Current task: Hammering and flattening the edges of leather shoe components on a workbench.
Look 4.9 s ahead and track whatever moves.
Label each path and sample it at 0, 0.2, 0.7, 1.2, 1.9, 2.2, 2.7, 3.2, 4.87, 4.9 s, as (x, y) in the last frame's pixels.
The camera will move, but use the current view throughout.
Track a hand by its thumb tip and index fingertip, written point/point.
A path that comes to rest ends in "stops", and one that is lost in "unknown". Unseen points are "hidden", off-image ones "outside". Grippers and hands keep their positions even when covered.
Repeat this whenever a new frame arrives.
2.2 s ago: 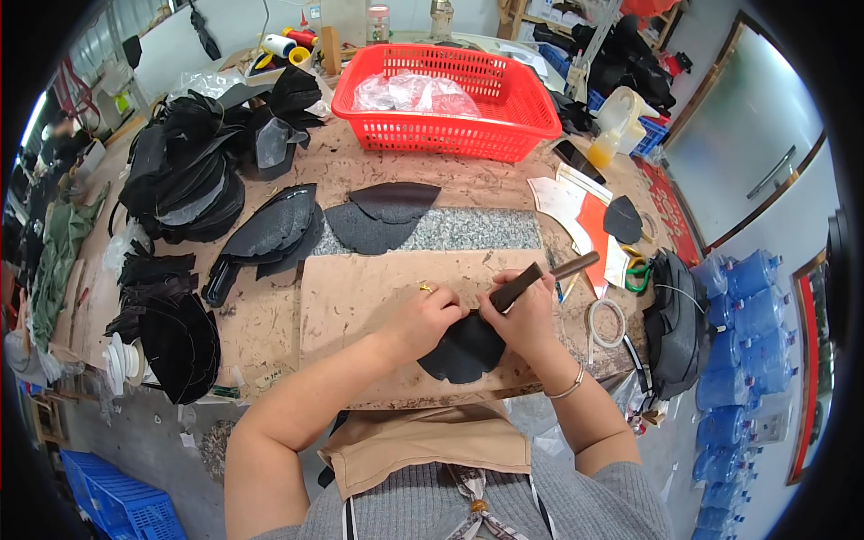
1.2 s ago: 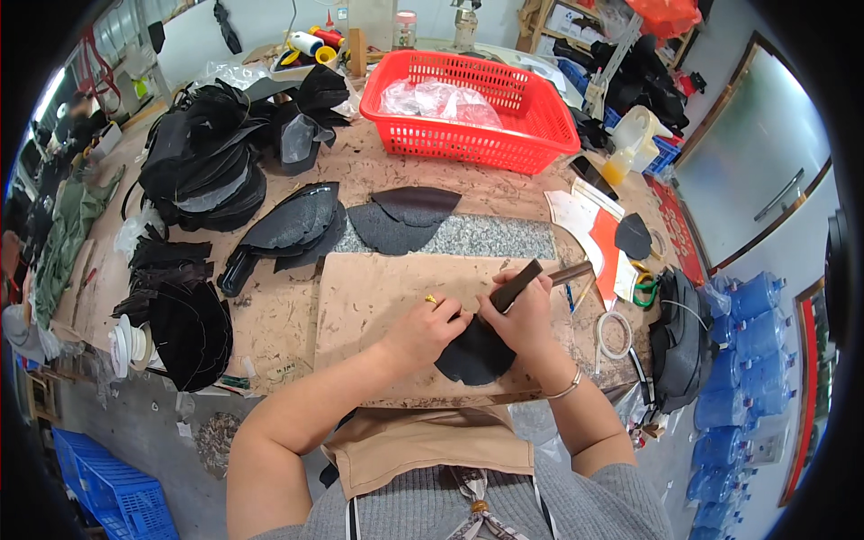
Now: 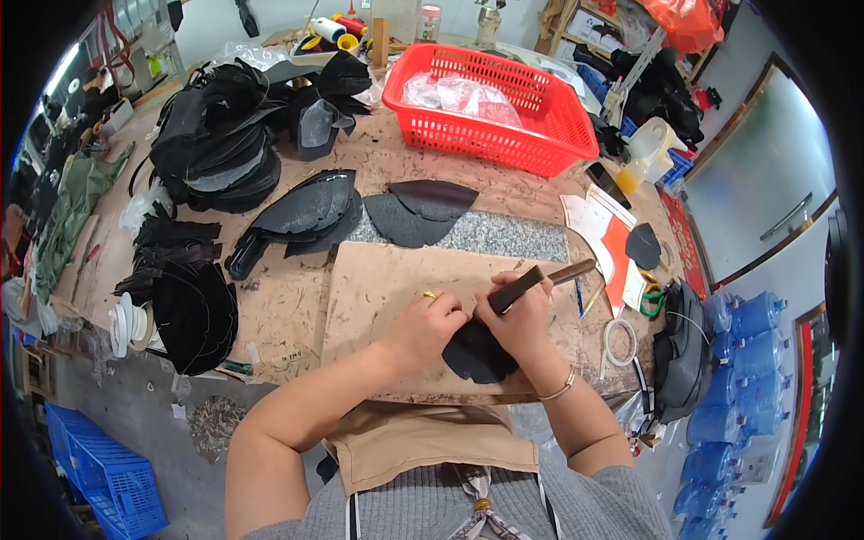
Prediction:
hammer with wooden handle: (529, 285) (525, 286) (520, 282) (506, 283) (490, 294) (480, 295) (468, 299) (488, 306) (565, 339) (564, 340)
black leather shoe piece: (479, 351) (477, 350) (476, 349) (470, 351) (473, 351) (470, 352) (469, 349) (464, 355) (348, 260) (347, 260)
left hand: (453, 327)/(464, 318) (444, 331)/(457, 318) (436, 336)/(452, 321) (427, 340)/(440, 326) (424, 364)/(432, 340) (419, 366)/(422, 341) (406, 358)/(412, 336) (449, 407)/(454, 376) (319, 284)/(321, 251) (319, 283)/(322, 251)
right hand: (478, 299)/(493, 286) (476, 297)/(492, 284) (471, 296)/(487, 282) (460, 300)/(473, 290) (440, 309)/(453, 299) (432, 313)/(445, 301) (425, 314)/(440, 300) (427, 311)/(447, 301) (519, 330)/(548, 316) (519, 329)/(548, 315)

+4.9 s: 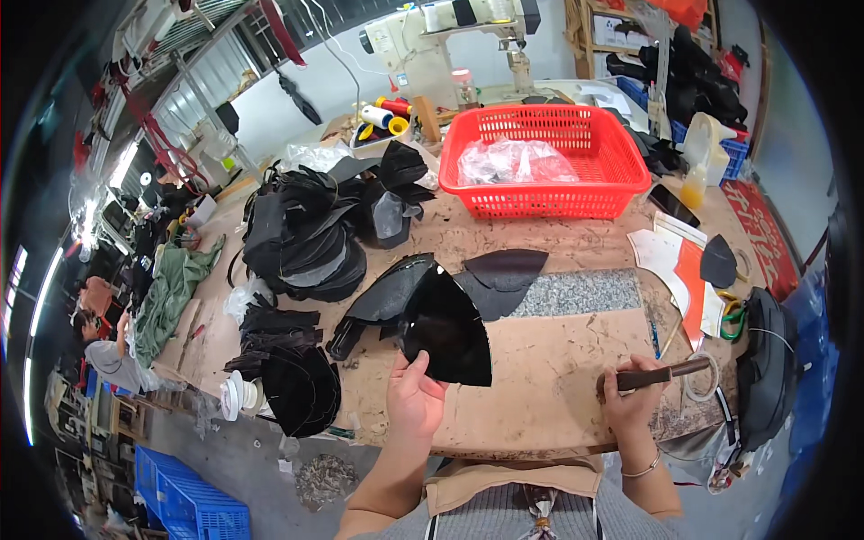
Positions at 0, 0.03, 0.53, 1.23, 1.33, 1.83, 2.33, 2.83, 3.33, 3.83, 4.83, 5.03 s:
black leather shoe piece: (447, 332) (446, 332) (445, 335) (396, 293) stops
black leather shoe piece: (508, 267) (508, 267) (508, 267) (513, 270) (514, 265) (517, 364) (536, 401) (536, 402) (532, 405) (534, 423) stops
left hand: (422, 357)/(421, 329) (422, 356)/(422, 329) (422, 358)/(423, 335) (518, 286)/(512, 258) (526, 284)/(519, 268) (534, 389)/(528, 366) (547, 406)/(544, 379) (553, 389)/(559, 360) (550, 378)/(553, 369) (559, 393)/(561, 390) (569, 398)/(572, 395) (567, 396)/(573, 393)
right hand: (608, 375)/(632, 357) (608, 374)/(633, 357) (615, 373)/(638, 354) (616, 368)/(639, 350) (616, 368)/(640, 350) (618, 370)/(641, 352) (625, 370)/(644, 351) (624, 365)/(646, 348) (619, 369)/(643, 352) (615, 371)/(631, 358) (617, 379)/(638, 364) (618, 379)/(638, 365)

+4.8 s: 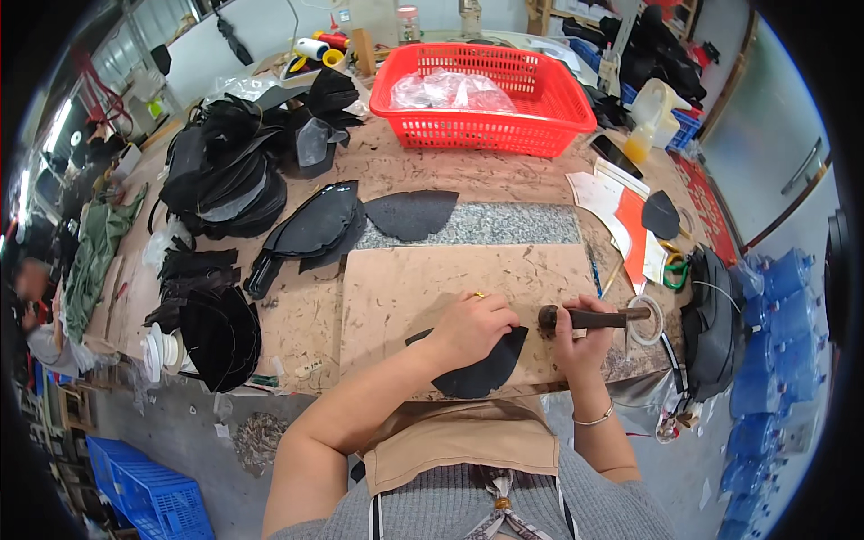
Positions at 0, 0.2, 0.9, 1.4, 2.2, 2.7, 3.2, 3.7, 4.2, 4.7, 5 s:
hammer with wooden handle: (593, 319) (593, 319) (584, 313) (583, 316) (587, 312) (577, 308) (562, 300) (551, 297) (546, 291) (542, 290) (581, 294)
black leather shoe piece: (477, 360) (477, 360) (475, 366) (474, 365) (473, 363) (476, 362) (475, 364) (475, 364) (476, 363) (477, 363) (505, 345)
left hand: (508, 333)/(511, 329) (505, 330)/(512, 327) (499, 337)/(509, 335) (498, 339)/(510, 336) (490, 335)/(503, 327) (480, 337)/(494, 325) (479, 342)/(496, 330) (476, 339)/(487, 332) (462, 342)/(477, 329) (467, 334)/(477, 325) (502, 315)/(514, 306)
right hand: (559, 313)/(582, 299) (560, 313)/(582, 300) (549, 316)/(564, 303) (538, 318)/(553, 308) (542, 311)/(555, 307) (531, 309)/(547, 302) (518, 315)/(531, 306) (506, 314)/(519, 305) (501, 306)/(514, 297) (502, 304)/(513, 295) (537, 300)/(554, 289)

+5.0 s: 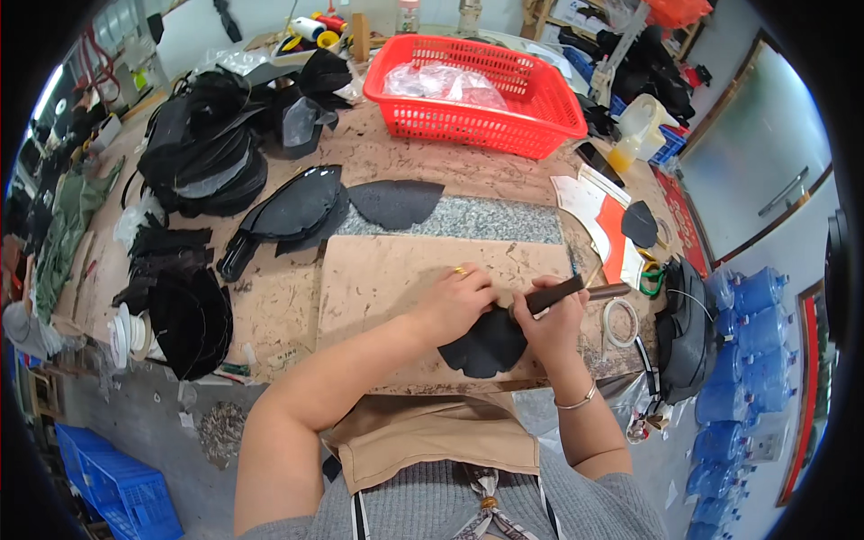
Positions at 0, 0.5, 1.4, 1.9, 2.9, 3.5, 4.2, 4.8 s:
hammer with wooden handle: (562, 293) (547, 277) (540, 275) (565, 279) (535, 279) (535, 268) (509, 270) (572, 282)
black leather shoe piece: (483, 340) (483, 343) (482, 343) (483, 343) (478, 342) (477, 343) (474, 343) (505, 338)
left hand: (481, 310)/(493, 302) (468, 323)/(484, 313) (458, 322)/(476, 311) (459, 322)/(473, 313) (453, 317)/(467, 303) (445, 324)/(461, 311) (438, 323)/(451, 316) (467, 306)/(483, 302)
right hand: (517, 297)/(535, 287) (506, 290)/(521, 283) (500, 286)/(515, 275) (518, 273)/(536, 266) (487, 295)/(503, 284) (481, 286)/(495, 274) (466, 295)/(478, 284) (524, 280)/(544, 271)

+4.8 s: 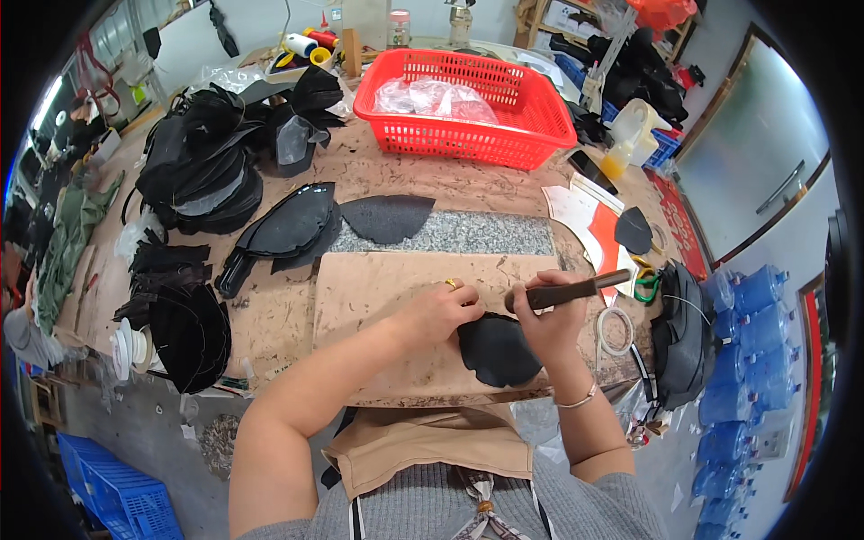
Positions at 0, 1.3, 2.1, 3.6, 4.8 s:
hammer with wooden handle: (564, 292) (528, 285) (519, 285) (575, 333) (567, 332)
black leather shoe piece: (499, 348) (511, 353) (494, 355) (389, 263) (287, 225)
black leather shoe piece: (387, 219) (387, 219) (387, 219) (387, 219) (403, 227)
left hand: (461, 318)/(477, 313) (475, 338)/(476, 330) (444, 342)/(455, 320) (357, 288)/(363, 267) (415, 217)/(398, 203)
right hand: (516, 292)/(536, 281) (506, 294)/(522, 277) (474, 300)/(487, 287) (533, 324)/(557, 314) (527, 327)/(555, 311)

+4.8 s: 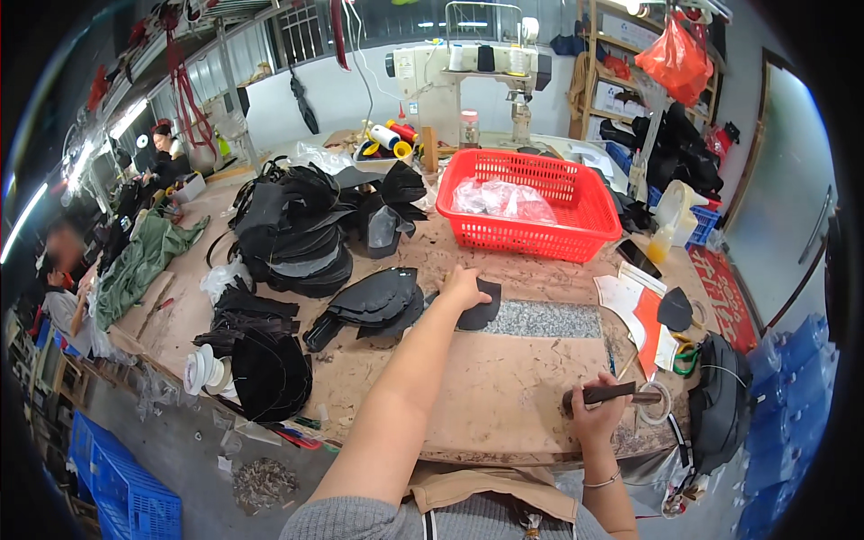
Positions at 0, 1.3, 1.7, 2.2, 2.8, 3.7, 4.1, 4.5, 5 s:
hammer with wooden handle: (610, 394) (608, 403) (609, 404) (609, 400) (589, 378) (582, 380) (578, 375) (584, 376) (563, 368)
black leather shoe piece: (475, 304) (493, 433) (495, 437) (497, 428) stops
left hand: (486, 297)/(471, 284) (518, 409)/(528, 392) (519, 407)/(524, 398) (518, 407)/(526, 405) (519, 410)/(529, 406) (505, 402)/(515, 399) (505, 403)/(518, 397) (496, 407)/(514, 398) (497, 402)/(511, 390)
right hand: (575, 391)/(600, 376) (580, 398)/(597, 388) (580, 399)/(598, 389) (579, 396)/(596, 386) (551, 388)/(561, 380) (544, 389)/(553, 381) (540, 383)/(549, 375) (542, 381)/(551, 374) (526, 381)/(535, 375)

